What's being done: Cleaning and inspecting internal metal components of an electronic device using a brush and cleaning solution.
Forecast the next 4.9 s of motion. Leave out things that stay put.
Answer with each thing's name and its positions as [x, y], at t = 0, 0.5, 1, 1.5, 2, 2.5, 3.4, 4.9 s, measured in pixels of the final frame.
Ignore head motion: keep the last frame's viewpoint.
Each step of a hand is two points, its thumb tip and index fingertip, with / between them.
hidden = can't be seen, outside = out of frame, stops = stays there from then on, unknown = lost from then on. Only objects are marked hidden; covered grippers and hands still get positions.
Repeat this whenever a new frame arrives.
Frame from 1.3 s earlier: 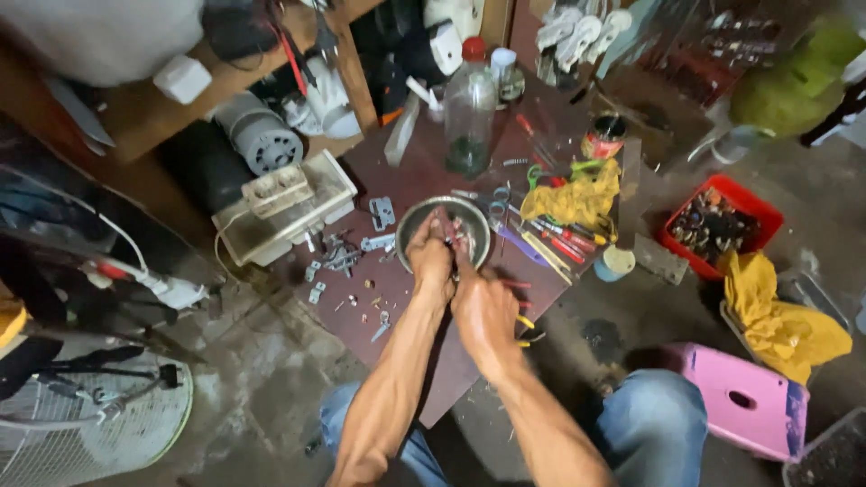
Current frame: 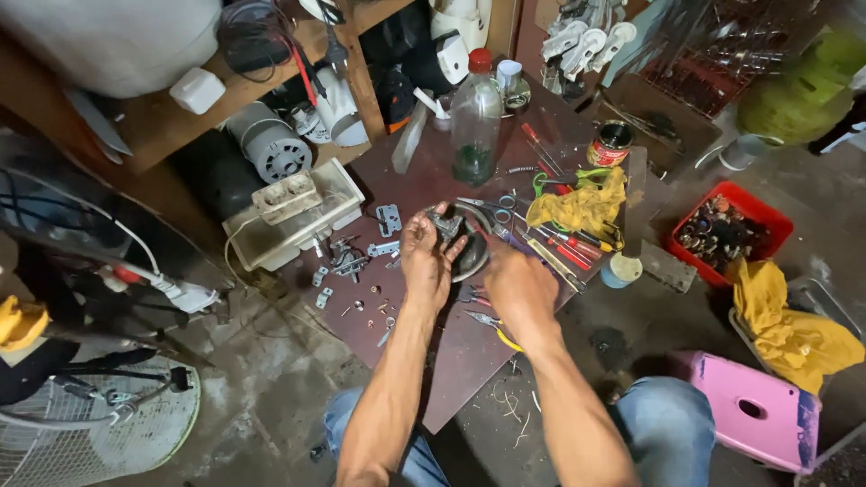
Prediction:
small metal component: [445, 227] [460, 236] [439, 233] [464, 248] [461, 243] [454, 245] [449, 234] [468, 244]
red-handled brush: [484, 235] [484, 249] [482, 251] [481, 254] [478, 240] [471, 247] [490, 255] [498, 258]
left hand: [424, 218]/[429, 216] [450, 228]/[445, 222] [414, 224]/[437, 215] [447, 231]/[462, 231] [447, 230]/[460, 232] [439, 223]/[451, 223] [437, 223]/[448, 217] [470, 223]/[454, 233]
right hand: [495, 270]/[489, 264] [492, 293]/[485, 269] [483, 268]/[482, 277] [492, 293]/[483, 263] [493, 289]/[484, 252] [487, 271]/[476, 257] [512, 277]/[500, 264] [508, 270]/[501, 258]

